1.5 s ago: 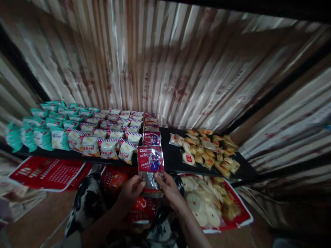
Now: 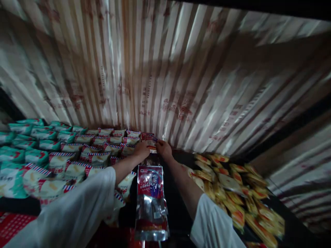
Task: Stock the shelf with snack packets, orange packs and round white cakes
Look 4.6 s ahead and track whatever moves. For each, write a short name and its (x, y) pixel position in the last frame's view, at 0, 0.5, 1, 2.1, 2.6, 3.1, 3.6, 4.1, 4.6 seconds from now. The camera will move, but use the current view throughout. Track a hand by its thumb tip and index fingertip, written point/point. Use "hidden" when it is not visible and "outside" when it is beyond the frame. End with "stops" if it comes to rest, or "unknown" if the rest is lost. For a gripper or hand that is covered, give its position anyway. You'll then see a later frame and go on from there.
red and silver snack packet: (151, 198) (151, 198) (151, 198) (148, 211) (184, 218) (168, 205) (155, 239) outside outside
left hand: (148, 150)/(150, 151) (148, 150)/(146, 150) (148, 151)/(148, 151) outside/(141, 229) outside outside/(152, 240) outside/(153, 233) outside outside

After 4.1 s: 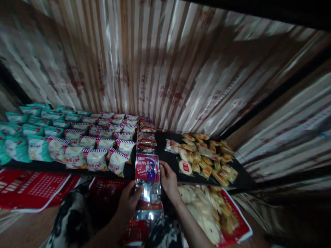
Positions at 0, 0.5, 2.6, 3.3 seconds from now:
red and silver snack packet: (148, 181) (141, 192) (136, 198) (151, 150)
left hand: (144, 186)/(141, 186) (137, 193)/(137, 196) (128, 203)/(125, 199) (150, 163)/(147, 150)
right hand: (160, 166)/(156, 163) (147, 152)/(144, 149) (155, 175)/(149, 169) (156, 146)/(156, 141)

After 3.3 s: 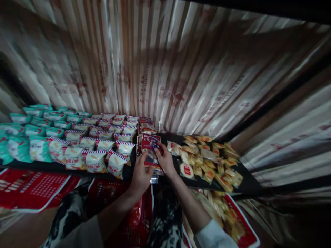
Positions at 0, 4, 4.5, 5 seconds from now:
red and silver snack packet: (151, 152) (143, 162) stops
red and silver snack packet: hidden (117, 208) (121, 218) (142, 192)
left hand: (149, 165)/(146, 152) (100, 222)/(100, 207) (113, 245)/(111, 237) (134, 208)/(132, 196)
right hand: (156, 148)/(156, 143) (116, 217)/(118, 213) (123, 237)/(126, 233) (150, 206)/(154, 190)

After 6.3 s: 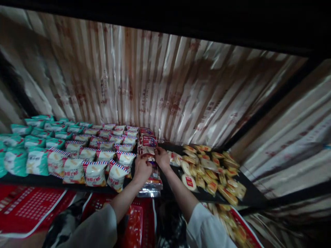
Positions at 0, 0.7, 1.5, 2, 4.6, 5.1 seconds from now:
red and silver snack packet: (148, 152) (148, 146) (146, 143) stops
red and silver snack packet: hidden hidden hidden hidden (120, 246) (136, 213)
left hand: (147, 163)/(150, 157) (151, 172)/(152, 162) stops
right hand: (157, 150)/(155, 149) (146, 145)/(146, 140) (143, 142)/(144, 137) (145, 141)/(145, 137) (121, 240)/outside (148, 219)/(145, 224)

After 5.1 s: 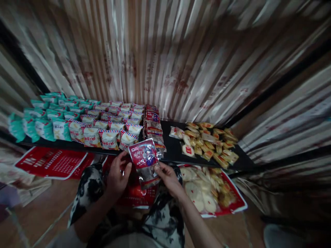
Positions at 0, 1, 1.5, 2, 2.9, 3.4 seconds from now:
red and silver snack packet: (145, 163) (177, 138) (157, 137) (154, 136) stops
left hand: (129, 163)/(126, 153) (173, 161)/(174, 148) (157, 150)/(158, 142) (153, 152)/(155, 143) (151, 153)/(153, 143) (151, 155)/(152, 144)
right hand: (155, 167)/(153, 171) (180, 144)/(181, 144) (164, 134)/(162, 133) (162, 137)/(163, 132) stops

